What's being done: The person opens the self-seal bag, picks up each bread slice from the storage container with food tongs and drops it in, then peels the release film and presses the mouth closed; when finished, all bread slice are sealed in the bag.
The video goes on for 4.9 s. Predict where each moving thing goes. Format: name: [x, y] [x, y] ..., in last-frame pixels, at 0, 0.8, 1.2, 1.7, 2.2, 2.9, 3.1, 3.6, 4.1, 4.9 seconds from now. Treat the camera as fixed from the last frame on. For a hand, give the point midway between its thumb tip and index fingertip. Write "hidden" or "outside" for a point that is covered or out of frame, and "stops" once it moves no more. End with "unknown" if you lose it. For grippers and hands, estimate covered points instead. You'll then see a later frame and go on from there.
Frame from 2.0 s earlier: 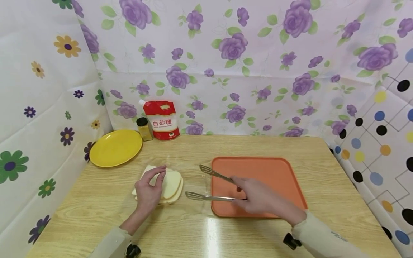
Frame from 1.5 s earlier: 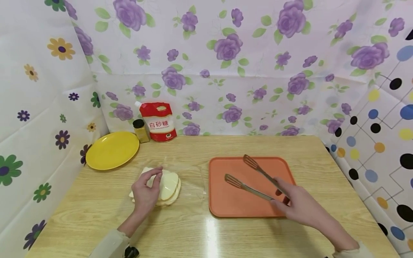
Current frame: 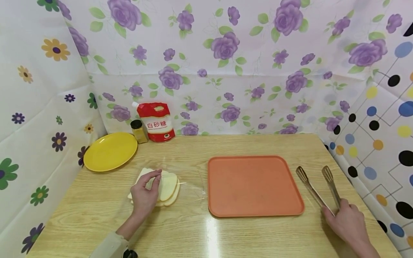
left hand: [160, 173] [159, 173] [161, 173] [160, 173] [160, 173] [162, 175] [163, 176] [167, 161] [186, 164] [186, 167]
right hand: [327, 205] [325, 202] [276, 199] [192, 210] [181, 198] [179, 193] [179, 193] [179, 195] stops

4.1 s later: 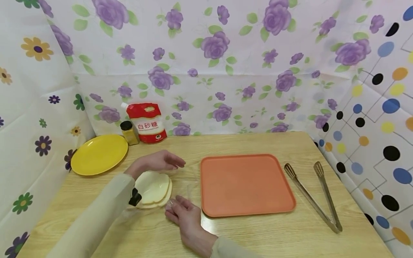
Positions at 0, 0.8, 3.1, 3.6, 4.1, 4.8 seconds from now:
clear self-seal bag with bread slices: [159, 189] [158, 190] [209, 191] [209, 202] [214, 210] [221, 223]
left hand: [178, 165] [178, 168] [167, 169] [167, 176] [172, 190] [178, 200]

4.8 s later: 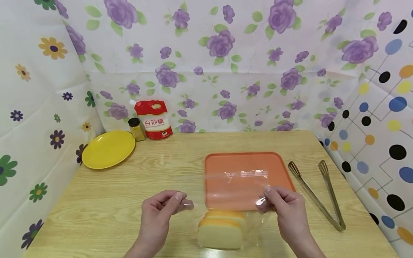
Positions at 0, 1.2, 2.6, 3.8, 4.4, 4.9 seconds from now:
thin clear release film strip: [229, 174] [229, 180] [227, 185] [267, 171] [299, 168] [315, 183]
left hand: [183, 193] [191, 194] [201, 202] [186, 198] stops
right hand: [258, 190] [190, 189] [204, 191] [293, 151] [338, 150] [351, 161]

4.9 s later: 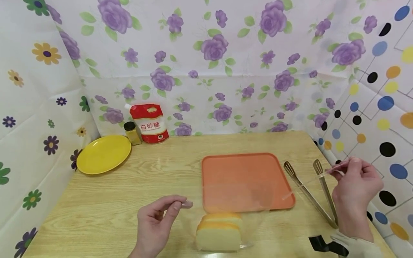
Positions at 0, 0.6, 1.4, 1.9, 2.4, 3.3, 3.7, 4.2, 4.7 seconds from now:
thin clear release film strip: [309, 182] [305, 215] hidden hidden hidden [286, 231] stops
left hand: [181, 198] [180, 199] [180, 199] [181, 199] [180, 197] [180, 191] stops
right hand: [343, 159] [327, 190] [316, 185] [313, 177] [264, 190] [259, 187] stops

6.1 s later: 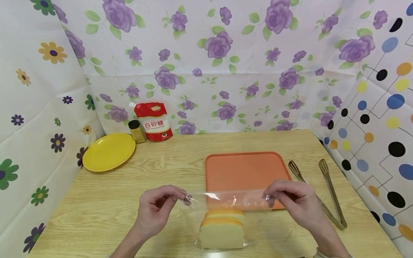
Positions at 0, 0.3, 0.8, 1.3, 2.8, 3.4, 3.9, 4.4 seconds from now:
left hand: [181, 194] [180, 194] [180, 195] [179, 196] [183, 195] [186, 195] [187, 199] [188, 205]
right hand: [265, 191] [265, 192] [266, 192] [267, 194] [265, 192] [222, 197] [192, 206] [194, 206]

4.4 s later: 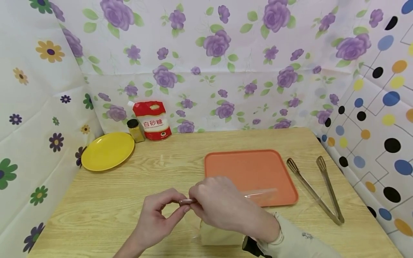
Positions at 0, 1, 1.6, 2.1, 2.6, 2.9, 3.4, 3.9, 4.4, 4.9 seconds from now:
clear self-seal bag with bread slices: [222, 222] [223, 219] [225, 220] [225, 220] [220, 219] [205, 212] [172, 204] [163, 201] [163, 201] [160, 186]
left hand: [188, 203] [185, 203] [185, 202] [183, 203] [177, 204] [159, 196] [124, 186] [114, 181] [116, 174] [114, 172]
right hand: [194, 204] [238, 201] [260, 198] [261, 197] [257, 197] [241, 191] [204, 180] [193, 172] [192, 168] [190, 168]

